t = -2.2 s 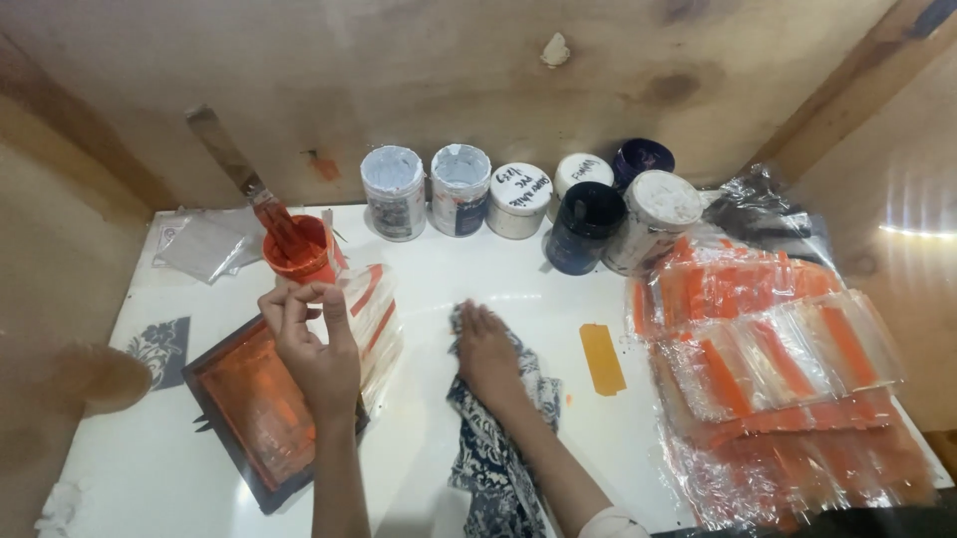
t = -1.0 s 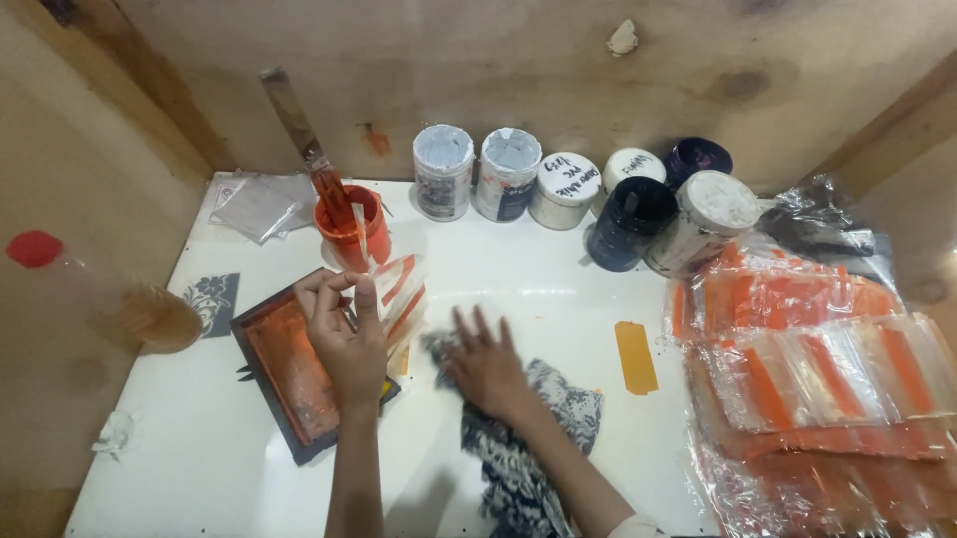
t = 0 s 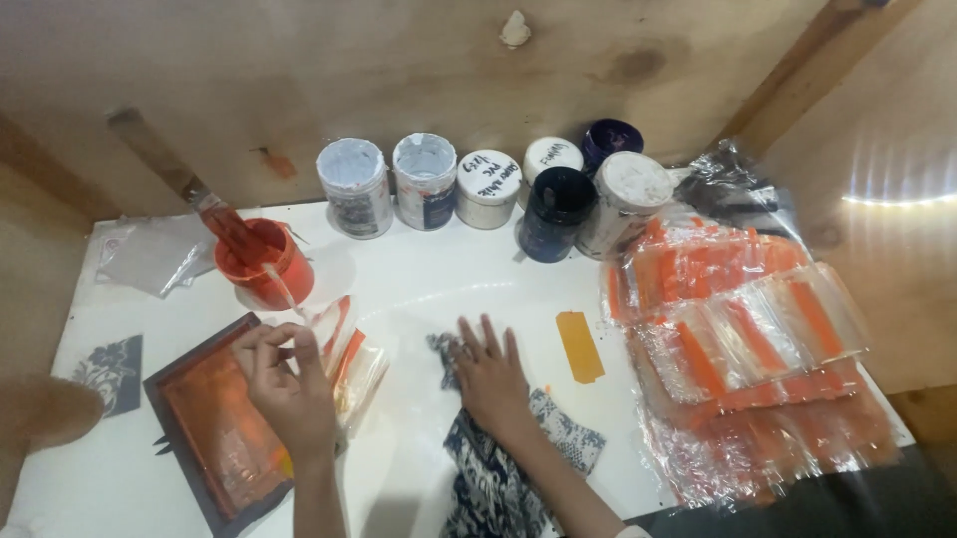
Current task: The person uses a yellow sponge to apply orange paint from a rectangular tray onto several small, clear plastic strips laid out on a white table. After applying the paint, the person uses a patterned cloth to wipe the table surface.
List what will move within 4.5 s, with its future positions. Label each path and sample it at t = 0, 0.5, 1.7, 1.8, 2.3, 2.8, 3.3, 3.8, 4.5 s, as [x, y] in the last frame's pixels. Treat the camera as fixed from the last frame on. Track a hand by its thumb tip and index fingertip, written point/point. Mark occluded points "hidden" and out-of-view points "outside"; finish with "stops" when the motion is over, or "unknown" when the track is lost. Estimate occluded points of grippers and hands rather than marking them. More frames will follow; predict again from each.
dark blue and white patterned cloth: [505, 463] [543, 487] [542, 512] [537, 509] [520, 506] [519, 517] [514, 496] [486, 521] [489, 516]
clear plastic strip with orange stripes: [350, 356] [422, 348] [453, 370] stops
left hand: [304, 330]/[309, 338] [466, 360]/[461, 356] [518, 383]/[513, 342] [515, 372]/[513, 342] [494, 370]/[514, 345] [481, 365]/[514, 344] [419, 359]/[448, 332] [433, 366]/[457, 343] [440, 363]/[458, 345]
right hand: [460, 369]/[453, 340] [534, 421]/[530, 391] [545, 435]/[544, 401] [540, 419]/[537, 384] [541, 429]/[532, 378] [535, 440]/[535, 400] [484, 389]/[479, 352] [489, 440]/[474, 385] [476, 415]/[473, 375]

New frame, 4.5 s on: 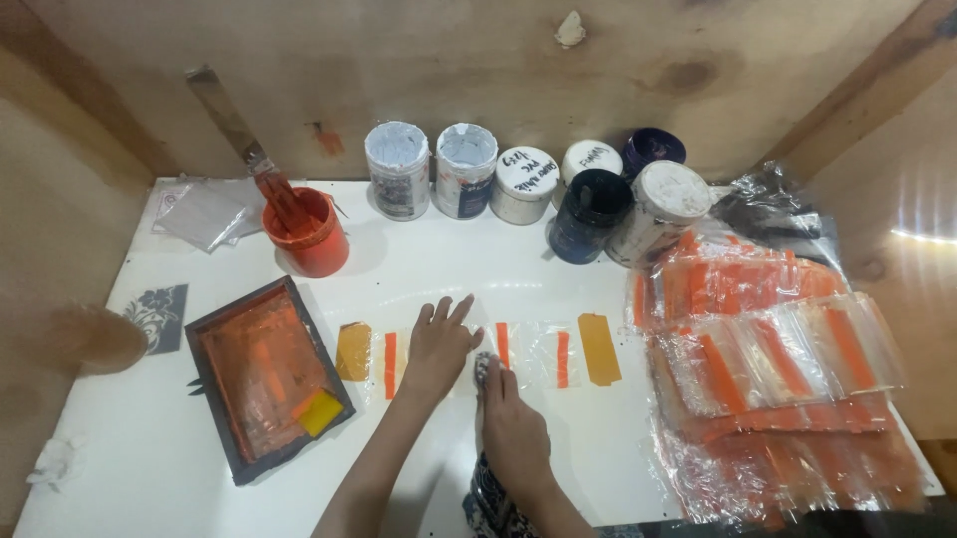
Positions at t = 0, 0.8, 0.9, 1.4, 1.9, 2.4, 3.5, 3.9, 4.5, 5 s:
dark blue and white patterned cloth: [490, 502] [506, 487] [503, 485] [488, 481] [490, 483] [490, 487] [488, 521] [489, 537] [476, 533] [484, 511]
left hand: [459, 350]/[478, 336] [459, 335]/[477, 336] [449, 326]/[470, 322] [468, 324]/[463, 302] [465, 319]/[456, 309] [474, 326]/[454, 304] [479, 323]/[460, 310] [446, 329]/[431, 319] [423, 339]/[429, 307] [428, 347]/[418, 315]
right hand: [490, 403]/[491, 364] [506, 385]/[492, 344] [500, 359]/[487, 325] [478, 364]/[460, 345] [483, 376]/[457, 335] [474, 376]/[461, 340] [505, 456]/[476, 405] [485, 410]/[461, 371] [463, 444]/[436, 395] [420, 380]/[403, 363]

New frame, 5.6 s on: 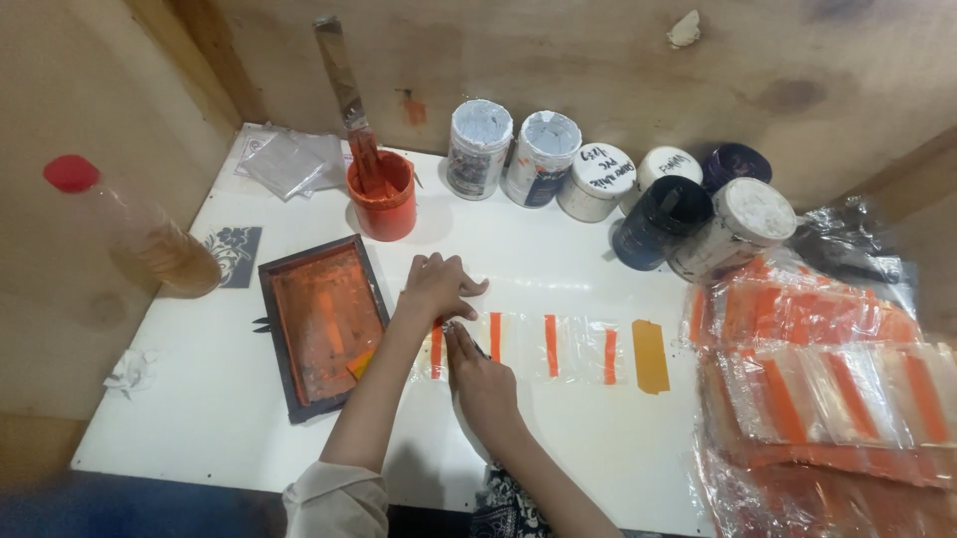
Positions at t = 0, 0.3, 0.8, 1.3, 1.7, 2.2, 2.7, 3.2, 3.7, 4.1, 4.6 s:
dark blue and white patterned cloth: [508, 502] [502, 517] [488, 413] [505, 393] [518, 405] [554, 410] [612, 469] stops
clear plastic strip with orange stripes: [522, 345] [522, 345] [522, 345] [522, 345] [522, 345] [522, 345] [515, 341] [514, 340] [516, 342] [519, 322] [660, 307]
left hand: [477, 316]/[475, 292] [478, 314]/[473, 297] [478, 315]/[476, 292] [478, 316]/[486, 293] [482, 315]/[469, 291] [477, 315]/[479, 290] [421, 303]/[423, 296] [412, 303]/[407, 306] [418, 297]/[417, 294] [417, 283]/[418, 283] [526, 300]/[516, 308]
right hand: [472, 366]/[452, 329] [480, 391]/[451, 345] [495, 443]/[458, 391] [506, 422]/[478, 375] [510, 431]/[492, 383] [541, 434]/[528, 398] [628, 369]/[631, 364] [614, 316]/[608, 318] [622, 313]/[618, 309] [622, 312]/[617, 315] [836, 345]/[830, 342]

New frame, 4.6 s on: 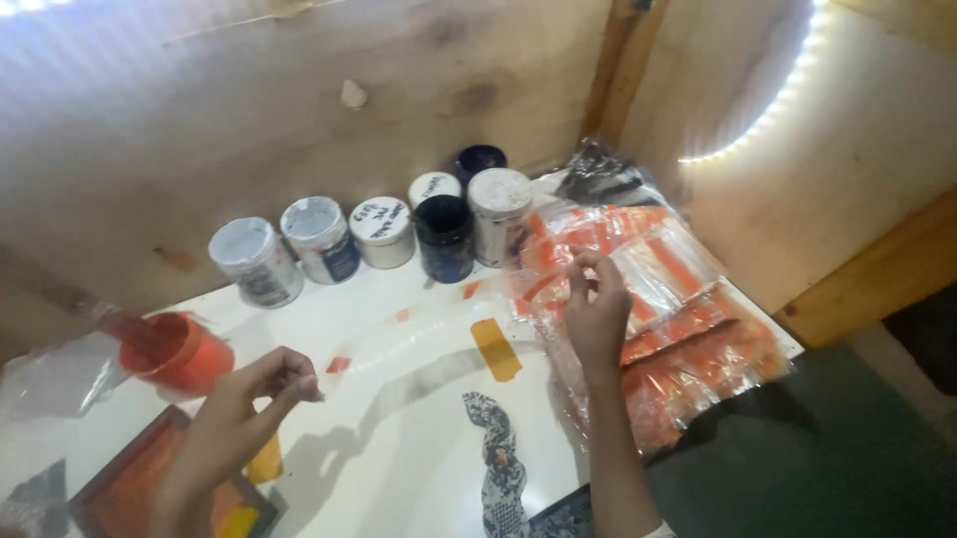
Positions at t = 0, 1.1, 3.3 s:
dark blue and white patterned cloth: [501, 466] [501, 466] [413, 387]
clear plastic strip with orange stripes: [441, 314] [613, 274] [623, 302]
left hand: [315, 380]/[313, 391] [542, 307]/[540, 313] [473, 454]/[470, 440]
right hand: [575, 267]/[573, 266] [719, 204]/[719, 205] [477, 364]/[474, 331]

